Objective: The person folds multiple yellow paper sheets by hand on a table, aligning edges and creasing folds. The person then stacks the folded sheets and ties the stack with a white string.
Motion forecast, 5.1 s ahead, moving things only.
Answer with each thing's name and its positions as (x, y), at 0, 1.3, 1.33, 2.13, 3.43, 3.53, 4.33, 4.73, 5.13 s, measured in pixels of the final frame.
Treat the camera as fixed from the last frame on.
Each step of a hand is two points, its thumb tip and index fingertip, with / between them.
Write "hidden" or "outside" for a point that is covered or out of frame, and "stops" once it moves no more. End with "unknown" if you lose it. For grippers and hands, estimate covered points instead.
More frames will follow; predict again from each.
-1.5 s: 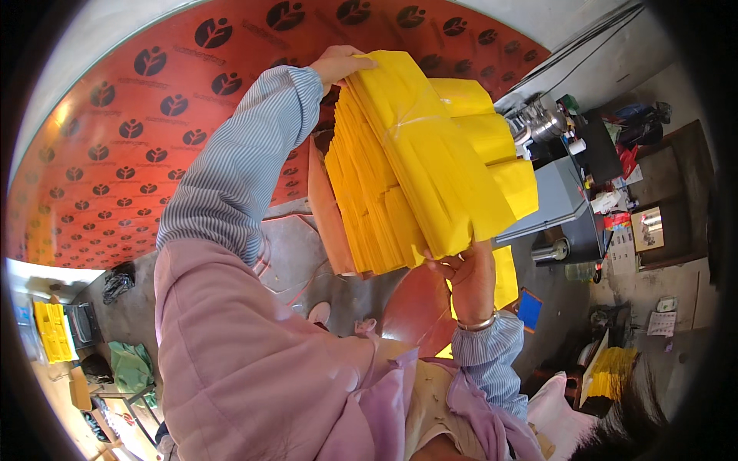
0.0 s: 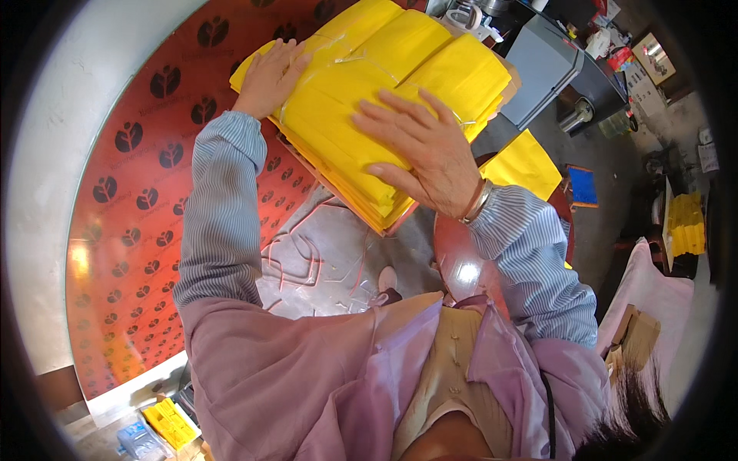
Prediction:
tied bundle of folded yellow paper: (337, 129) (347, 118) stops
left hand: (306, 63)/(299, 42) (291, 91)/(307, 68) (302, 94)/(318, 72) (279, 95)/(290, 92) (381, 249)/(377, 248) (457, 278)/(442, 279) (452, 321)/(443, 316) (459, 291)/(455, 286) (413, 168)/(403, 83)
right hand: (378, 166)/(363, 119) (422, 149)/(423, 114) (417, 146)/(416, 113) (395, 180)/(391, 153) (482, 270)/(479, 266) (487, 286)/(484, 283) (496, 315)/(493, 314) (494, 313)/(492, 311) (496, 278)/(493, 272)

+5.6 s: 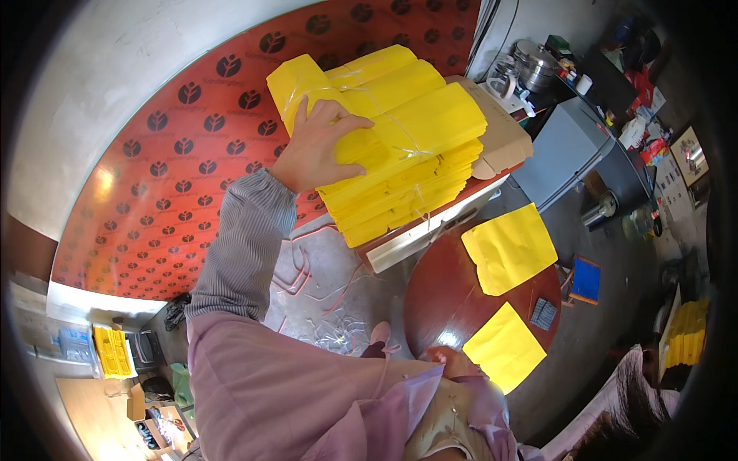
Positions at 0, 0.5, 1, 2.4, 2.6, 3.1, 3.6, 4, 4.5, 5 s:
tied bundle of folded yellow paper: (324, 118) (320, 120) (318, 122) (325, 130) (321, 126) (342, 152) stops
left hand: (355, 171)/(367, 126) (360, 170)/(359, 113) (309, 92)/(301, 74) (312, 72)/(320, 65) (306, 66)/(305, 63) (248, 204)/(249, 200) (397, 392)/(397, 387) (393, 381)/(393, 377) (394, 383)/(400, 375) (403, 379)/(404, 376)
right hand: (430, 355)/(425, 348) (372, 157)/(372, 124) (365, 173)/(352, 151) unknown

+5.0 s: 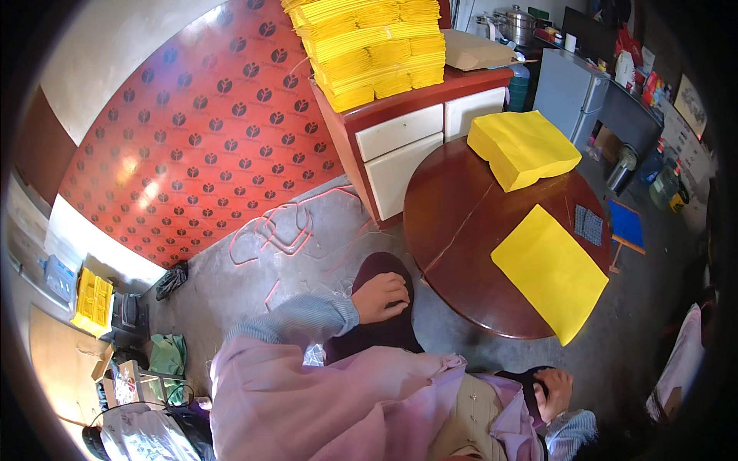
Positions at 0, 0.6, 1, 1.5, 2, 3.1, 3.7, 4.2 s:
thin stack of flat yellow paper sheets: (549, 272) (549, 272) (549, 272) (546, 273) (529, 260) (532, 261) (546, 276) (543, 269)
left hand: (405, 308)/(407, 302) (315, 396)/(305, 383) (542, 242)/(558, 229) (504, 267)/(514, 263) (484, 248)/(489, 246) (501, 259)/(507, 247) (528, 273)/(537, 269) (526, 310)/(534, 312)
right hand: (534, 388)/(538, 378) (509, 390)/(515, 379) (568, 337)/(581, 340) (556, 328)/(549, 330) (544, 310)/(531, 317) (594, 254)/(603, 248) (536, 346)/(539, 325) (539, 336)/(542, 329)

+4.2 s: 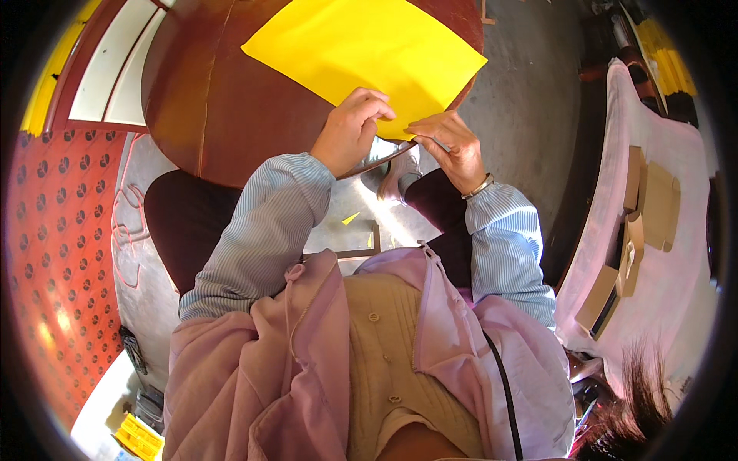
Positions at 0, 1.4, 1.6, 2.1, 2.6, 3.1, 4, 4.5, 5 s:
left hand: (374, 118)/(388, 114) (388, 125)/(387, 115) (392, 121)/(385, 113) (387, 121)/(386, 113) (391, 121)/(386, 114) stops

